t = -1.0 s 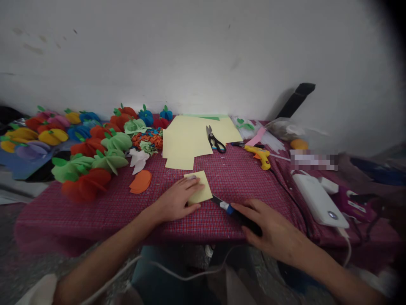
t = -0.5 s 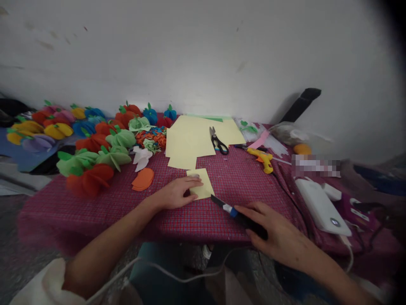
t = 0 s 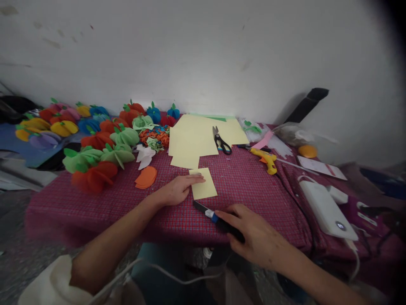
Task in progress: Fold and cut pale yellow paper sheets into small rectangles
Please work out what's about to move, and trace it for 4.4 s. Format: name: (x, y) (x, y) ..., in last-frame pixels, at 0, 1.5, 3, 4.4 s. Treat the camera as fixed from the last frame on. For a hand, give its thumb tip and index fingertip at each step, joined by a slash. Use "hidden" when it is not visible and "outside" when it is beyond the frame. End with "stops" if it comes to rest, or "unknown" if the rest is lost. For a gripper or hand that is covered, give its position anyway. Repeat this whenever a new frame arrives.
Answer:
black and blue utility knife: (219, 222) (229, 217) (233, 212) (229, 201)
left hand: (185, 189)/(206, 181) (202, 190)/(212, 183) unknown
right hand: (235, 236)/(216, 214) (238, 228)/(225, 207) (241, 220)/(228, 200) (235, 209)/(225, 192)

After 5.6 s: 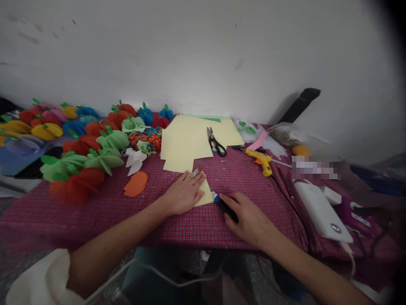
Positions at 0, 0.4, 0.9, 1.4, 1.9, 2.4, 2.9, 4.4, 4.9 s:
black and blue utility knife: (224, 206) (224, 205) (224, 202) (220, 199) (222, 199) (221, 197) (222, 196) (219, 189) (238, 169)
right hand: (230, 214)/(219, 196) (231, 214)/(220, 196) (230, 210)/(221, 193) (225, 205)/(216, 189) (227, 205)/(219, 190) (225, 205)/(218, 189) (227, 204)/(219, 188) (224, 197)/(218, 185) (243, 177)/(239, 166)

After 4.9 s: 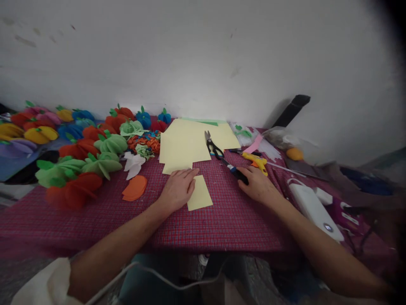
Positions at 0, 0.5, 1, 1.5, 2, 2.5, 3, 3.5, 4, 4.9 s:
small pale yellow paper rectangle: (198, 192) (197, 192) (197, 192) (198, 187) (203, 176) (216, 169) (203, 180) (209, 180) (202, 193) (217, 184)
small pale yellow paper rectangle: hidden hidden hidden hidden (192, 182) (190, 170) (195, 179) (199, 182) (195, 195) (210, 187)
larger pale yellow paper sheet: (179, 158) (179, 158) (179, 158) (179, 158) (179, 158) (179, 158) (179, 158) (179, 158) (180, 159) (184, 150)
left hand: (193, 182)/(199, 171) (179, 177)/(186, 180) (179, 176)/(187, 173) (185, 169)/(190, 163) (192, 171)/(195, 179) (185, 164)/(192, 167) (192, 170)/(199, 179) (167, 164)/(162, 157) (169, 168)/(167, 157) (171, 150)/(174, 150)
right hand: (240, 179)/(236, 169) (201, 182)/(197, 175) (199, 186)/(197, 178) (203, 183)/(201, 179) (209, 171)/(206, 177) (218, 160)/(217, 161) (208, 169)/(205, 170) (210, 168)/(205, 172) (199, 180)/(197, 184) (215, 175)/(212, 175)

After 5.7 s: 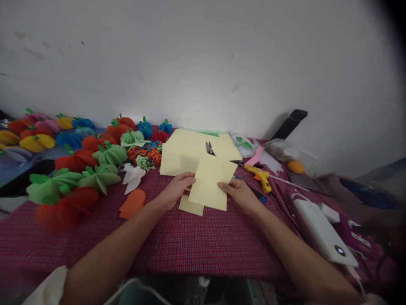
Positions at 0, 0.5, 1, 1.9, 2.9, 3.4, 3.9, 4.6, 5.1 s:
larger pale yellow paper sheet: (212, 182) (212, 198) (214, 200) (215, 200) (213, 202) (213, 203) (207, 211) (205, 203) (205, 204)
left hand: (199, 181)/(201, 181) (203, 189)/(208, 185) (202, 191)/(208, 189) (200, 193)/(207, 193) (195, 194)/(205, 201) (194, 193)/(200, 198) (209, 197)/(205, 204) (206, 192)/(204, 198) (208, 189)/(206, 200)
right hand: (219, 184)/(214, 185) (223, 189)/(217, 186) (222, 189)/(218, 189) (222, 192)/(220, 192) (223, 196)/(219, 201) (223, 194)/(217, 200) (216, 201)/(210, 206) (214, 204)/(214, 212) (214, 206)/(215, 213)

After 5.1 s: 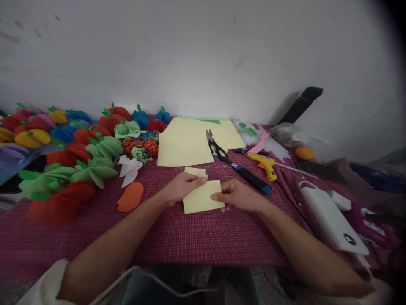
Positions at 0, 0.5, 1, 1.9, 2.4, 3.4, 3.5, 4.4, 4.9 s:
larger pale yellow paper sheet: (204, 197) (204, 199) (205, 203) (213, 195) (215, 190) (217, 175) (217, 174) (213, 178) (208, 195)
left hand: (207, 180)/(205, 191) (208, 184)/(206, 194) (209, 187)/(207, 197) (207, 187)/(209, 192) (205, 198)/(208, 169) (207, 193)/(209, 166) (207, 190)/(211, 171) (198, 176)/(206, 166) (205, 179)/(205, 190)
right hand: (214, 197)/(215, 204) (214, 194)/(214, 201) (213, 187)/(215, 195) (222, 180)/(220, 186) (225, 175)/(222, 182) (232, 166)/(227, 171) (233, 165)/(228, 170) (229, 169)/(225, 175) (220, 182)/(219, 190)

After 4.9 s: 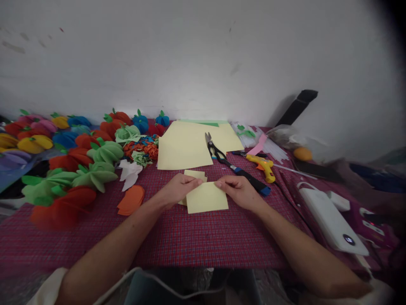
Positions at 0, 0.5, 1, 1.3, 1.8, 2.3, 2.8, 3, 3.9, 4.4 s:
larger pale yellow paper sheet: (207, 197) (209, 203) (211, 209) (208, 207) (208, 217) (217, 211) (231, 216) (237, 211) stops
left hand: (204, 182)/(204, 193) (205, 188)/(200, 199) (209, 191)/(205, 201) (209, 190)/(205, 199) (212, 198)/(210, 207) (204, 194)/(203, 199) (204, 183)/(209, 181) (209, 196)/(220, 194) (235, 255)/(243, 233) (229, 235)/(235, 233)
right hand: (218, 184)/(218, 192) (213, 188)/(213, 193) (214, 189)/(221, 199) (220, 186)/(224, 198) (213, 200)/(215, 204) (221, 196)/(224, 200) (244, 214)/(244, 218) (249, 213)/(251, 217) (244, 207)/(236, 193) (246, 221)/(238, 193)

